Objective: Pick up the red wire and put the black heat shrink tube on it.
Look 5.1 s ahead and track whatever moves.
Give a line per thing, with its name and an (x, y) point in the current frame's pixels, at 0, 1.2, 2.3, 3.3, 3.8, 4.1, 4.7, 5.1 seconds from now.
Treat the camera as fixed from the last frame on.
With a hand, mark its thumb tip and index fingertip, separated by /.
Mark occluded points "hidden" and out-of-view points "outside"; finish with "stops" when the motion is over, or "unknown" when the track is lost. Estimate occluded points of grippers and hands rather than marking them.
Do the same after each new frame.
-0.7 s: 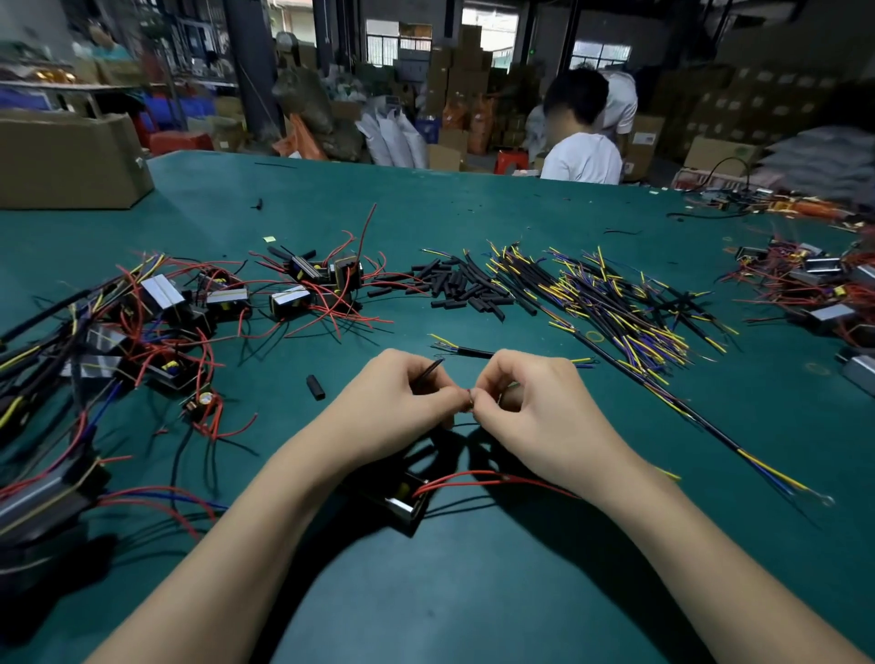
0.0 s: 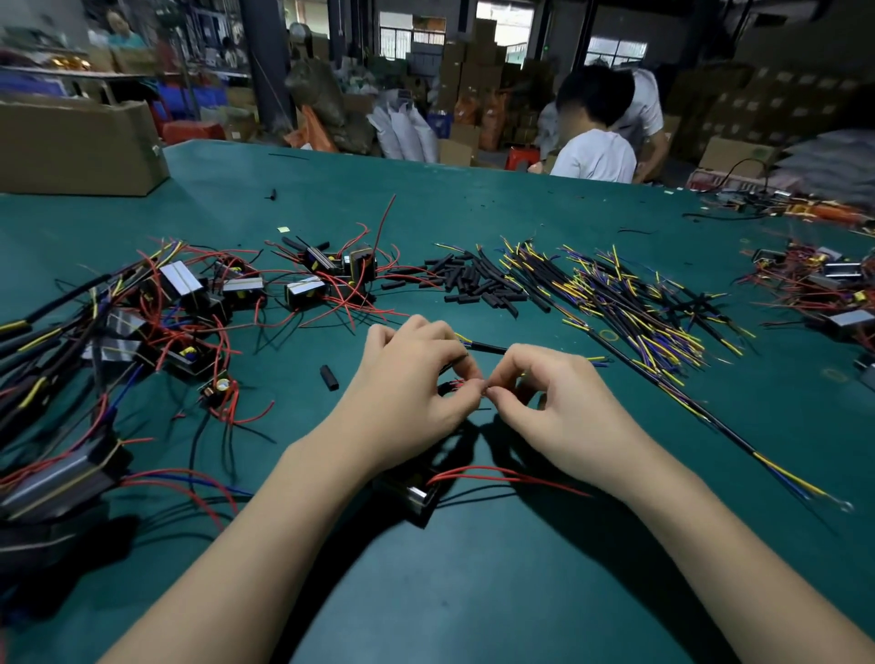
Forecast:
black and silver module with red wires: (410, 493) (409, 499) (422, 479) (393, 487) (391, 485) (417, 479) (395, 498) (406, 498)
black cable with yellow and blue wires: hidden (542, 375) (563, 362) (554, 376) (536, 375) (558, 365) (557, 379) (543, 382)
left hand: (488, 375)/(481, 383) (469, 363)/(463, 376) (470, 354)/(474, 360) (465, 364)/(462, 388) (481, 375)/(483, 367) (479, 361)/(486, 368) (477, 386)/(469, 407) (492, 384)/(480, 388)
right hand: (488, 387)/(495, 395) (491, 364)/(481, 372) (497, 362)/(488, 366) (481, 369)/(483, 375) (486, 375)/(487, 382) (494, 368)/(496, 374) (481, 384)/(478, 383) (486, 384)/(487, 393)

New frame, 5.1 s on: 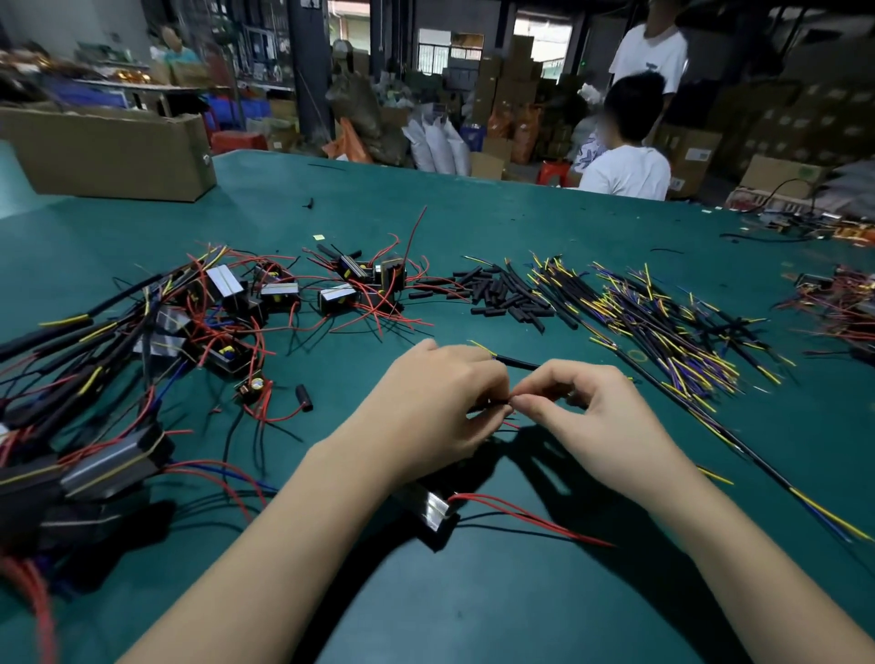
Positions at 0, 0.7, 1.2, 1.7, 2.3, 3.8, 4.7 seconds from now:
black and silver module with red wires: (425, 504) (435, 510) (439, 497) (442, 480) (429, 490) (437, 485) (431, 464)
black cable with yellow and blue wires: (567, 398) (597, 385) (559, 391) (567, 378) (559, 389) (575, 387) (590, 381)
black heat shrink tube: hidden hidden hidden (459, 409) hidden hidden (511, 376)
left hand: (516, 398)/(504, 400) (507, 383)/(509, 407) (511, 390)/(504, 394) (494, 379)/(481, 389) (503, 387)/(502, 391) (507, 389)/(511, 384) (530, 385)/(524, 375)
right hand: (510, 397)/(510, 406) (523, 371)/(529, 389) (515, 392)/(516, 401) (526, 383)/(522, 386) (507, 389)/(504, 389) (528, 380)/(527, 389) (543, 380)/(546, 385)

